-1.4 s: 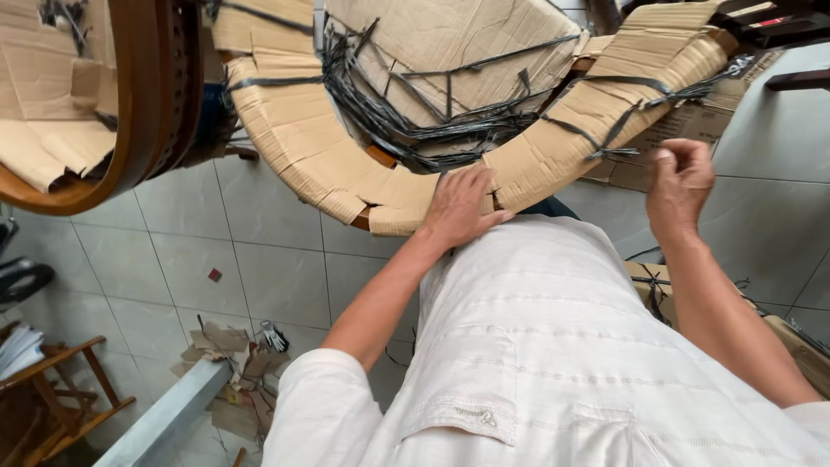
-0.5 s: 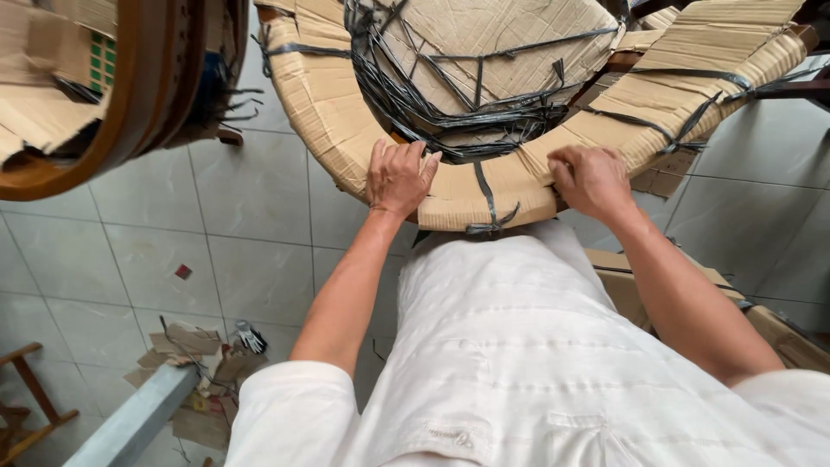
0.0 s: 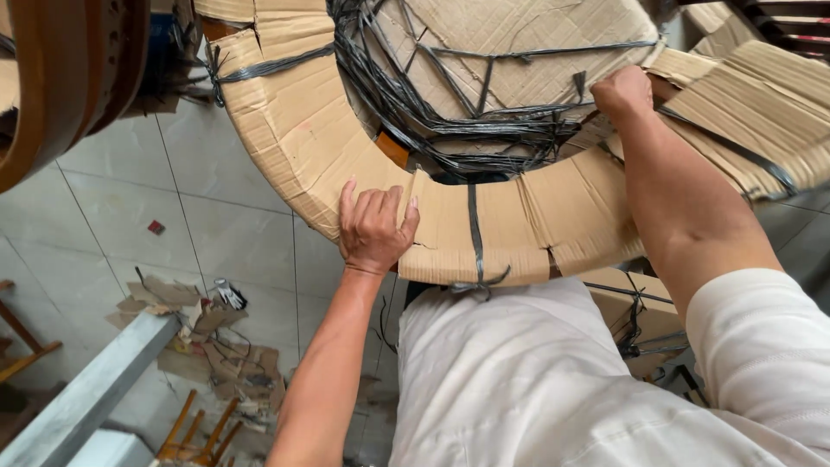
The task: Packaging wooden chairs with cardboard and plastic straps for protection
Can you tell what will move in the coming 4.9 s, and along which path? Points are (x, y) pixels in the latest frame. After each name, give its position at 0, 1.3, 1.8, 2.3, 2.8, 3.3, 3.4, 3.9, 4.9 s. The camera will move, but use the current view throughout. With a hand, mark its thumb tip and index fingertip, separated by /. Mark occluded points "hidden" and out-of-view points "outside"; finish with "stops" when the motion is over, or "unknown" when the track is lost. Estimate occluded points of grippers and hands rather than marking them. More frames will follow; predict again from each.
black plastic strap: hidden (505, 267) (586, 214) (562, 278) (500, 283) (526, 258) (517, 250) (531, 272) (565, 335)
left hand: (412, 198)/(399, 191) (498, 224)/(489, 215) (355, 139)/(363, 145) (273, 209)/(246, 223) (197, 206)/(198, 221) (190, 250)/(209, 271) (155, 250)/(184, 267) (112, 247)/(153, 263) (547, 335)/(533, 336)
right hand: (609, 100)/(610, 93) (556, 303)/(552, 291) unknown

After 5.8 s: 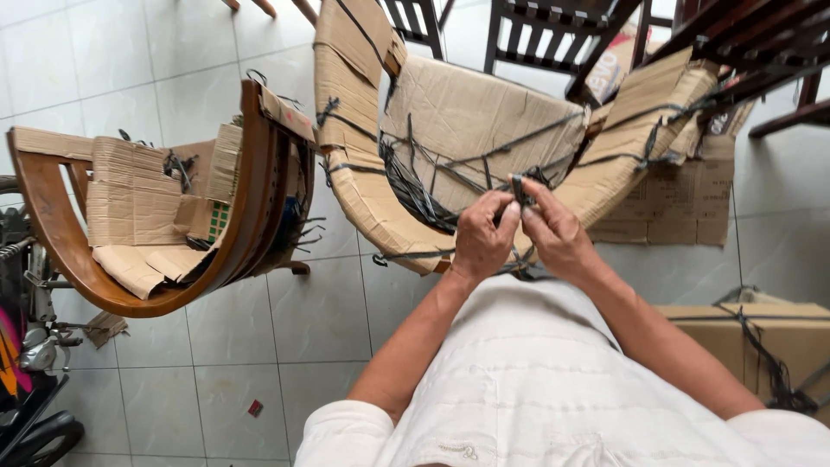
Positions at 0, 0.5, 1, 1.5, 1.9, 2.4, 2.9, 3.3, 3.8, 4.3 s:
black plastic strap: (508, 210) (509, 219) (525, 235) (515, 221) (512, 228) (537, 219) (556, 225) (538, 230) (367, 234) (347, 226)
left hand: (521, 203)/(519, 206) (506, 199)/(508, 208) (533, 228)/(522, 235) (524, 222)/(523, 227) (509, 224)/(523, 225) (522, 233)/(521, 240) (524, 251)/(527, 265) (501, 261)/(503, 271) (345, 239)/(350, 245) (237, 256)/(237, 272)
right hand: (525, 208)/(512, 178) (526, 219)/(520, 212) (528, 211)/(524, 221) (521, 219)/(519, 213) (527, 207)/(521, 214) (601, 163)/(590, 176) (633, 145)/(629, 156) (633, 125)/(619, 141) (396, 234)/(400, 250) (461, 189)/(464, 211)

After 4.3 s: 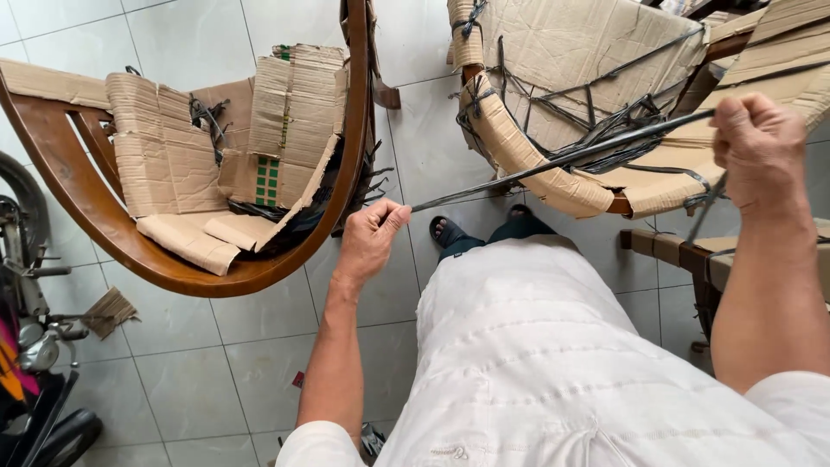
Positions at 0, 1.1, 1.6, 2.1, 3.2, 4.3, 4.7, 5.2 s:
black plastic strap: (564, 160) (534, 79) (610, 52) (495, 56) outside outside outside outside
left hand: (408, 209)/(403, 230) (476, 55)/(470, 72) outside (439, 51)/(442, 59) outside outside outside outside
right hand: (720, 102)/(720, 130) (596, 79)/(583, 88) (621, 52)/(614, 55) (508, 67)/(505, 61) (553, 25)/(544, 41) outside outside outside

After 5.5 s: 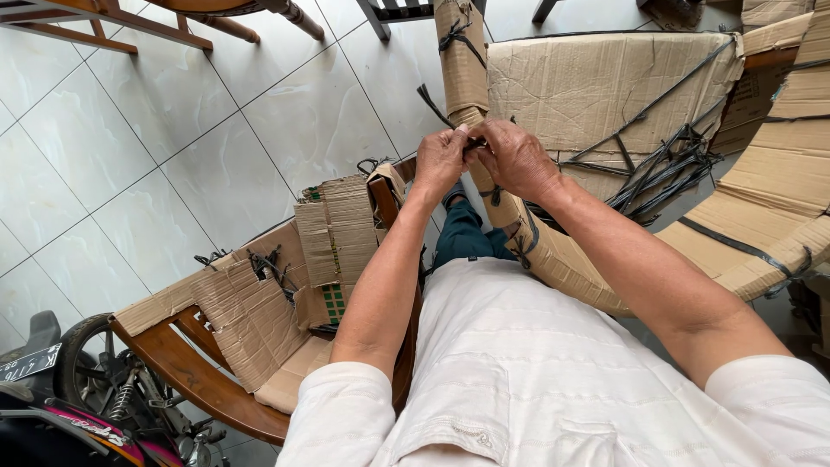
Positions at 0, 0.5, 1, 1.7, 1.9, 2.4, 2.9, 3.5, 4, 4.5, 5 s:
black plastic strap: (464, 135) (471, 150) (473, 154) (480, 149) (490, 131) (485, 145) (487, 140) (483, 150) (476, 142) (472, 143) (476, 150)
left hand: (463, 126)/(473, 151) (461, 132)/(458, 130) (481, 156)/(471, 142) (471, 157)/(468, 157) (461, 145)/(467, 153) (470, 126)/(474, 122) (461, 140)/(465, 116) (484, 160)/(488, 166) (475, 138)/(480, 153) (464, 130)/(467, 151) (468, 135)/(467, 138)
right hand: (478, 149)/(475, 138) (481, 157)/(482, 158) (483, 151)/(485, 151) (494, 148)/(497, 149) (533, 108)/(535, 114) (506, 140)/(499, 139) (482, 136)/(481, 154) (477, 136)/(461, 138) (488, 142)/(485, 131) (477, 156)/(477, 140) (482, 163)/(480, 168)

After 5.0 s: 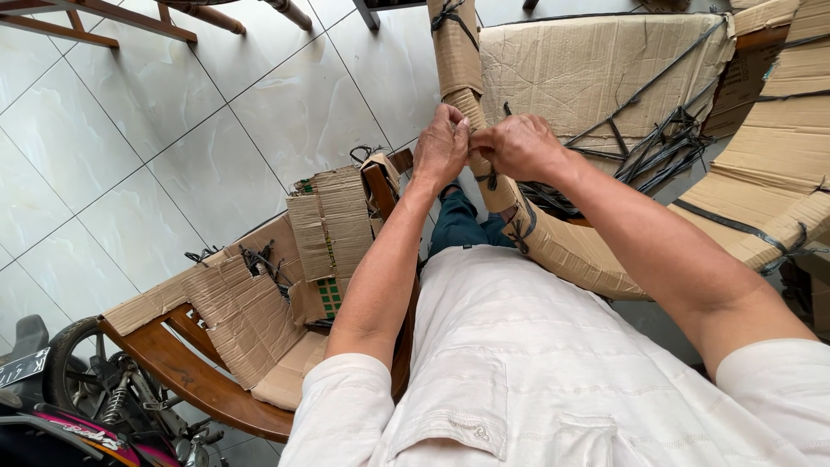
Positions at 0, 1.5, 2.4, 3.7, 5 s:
left hand: (463, 119)/(463, 123) (460, 145)/(474, 139) (453, 140)/(444, 155) (483, 127)/(483, 128) (471, 139)/(459, 103)
right hand: (478, 148)/(476, 153) (476, 132)/(472, 140) (507, 109)/(507, 115) (485, 117)/(478, 111) (478, 133)/(473, 125)

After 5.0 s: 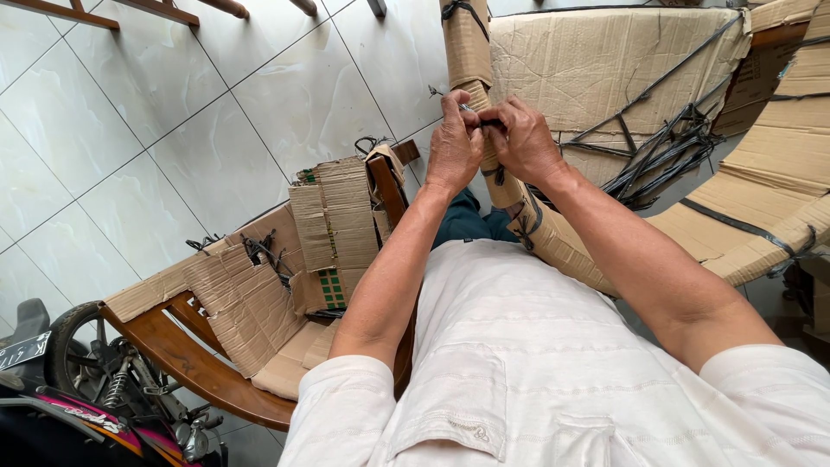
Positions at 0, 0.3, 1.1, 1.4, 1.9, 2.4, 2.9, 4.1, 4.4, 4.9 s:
cardboard-wrapped curved wooden chair: (624, 127) (624, 127) (624, 127) (624, 127) (624, 127) (624, 127) (624, 127) (625, 145) (612, 132) (622, 126)
black plastic strap: (475, 118) (481, 112) (484, 127) (484, 127) (487, 123) (494, 124) stops
left hand: (478, 133)/(468, 97) (472, 131)/(472, 101) (486, 133)/(477, 129) (479, 132)/(476, 129) (465, 141)/(465, 135) (464, 200)/(466, 202) (477, 105)/(473, 110) (525, 181)/(490, 146) (494, 203)/(451, 183) (495, 306)/(488, 294)
right hand: (486, 128)/(481, 119) (487, 127)/(485, 124) (486, 124)/(487, 124) (484, 124)/(486, 121) (513, 105)/(516, 109) (636, 182)/(632, 185) (635, 208)/(630, 204) (665, 240)/(670, 241) (662, 240)/(664, 241) (666, 235)/(667, 235)

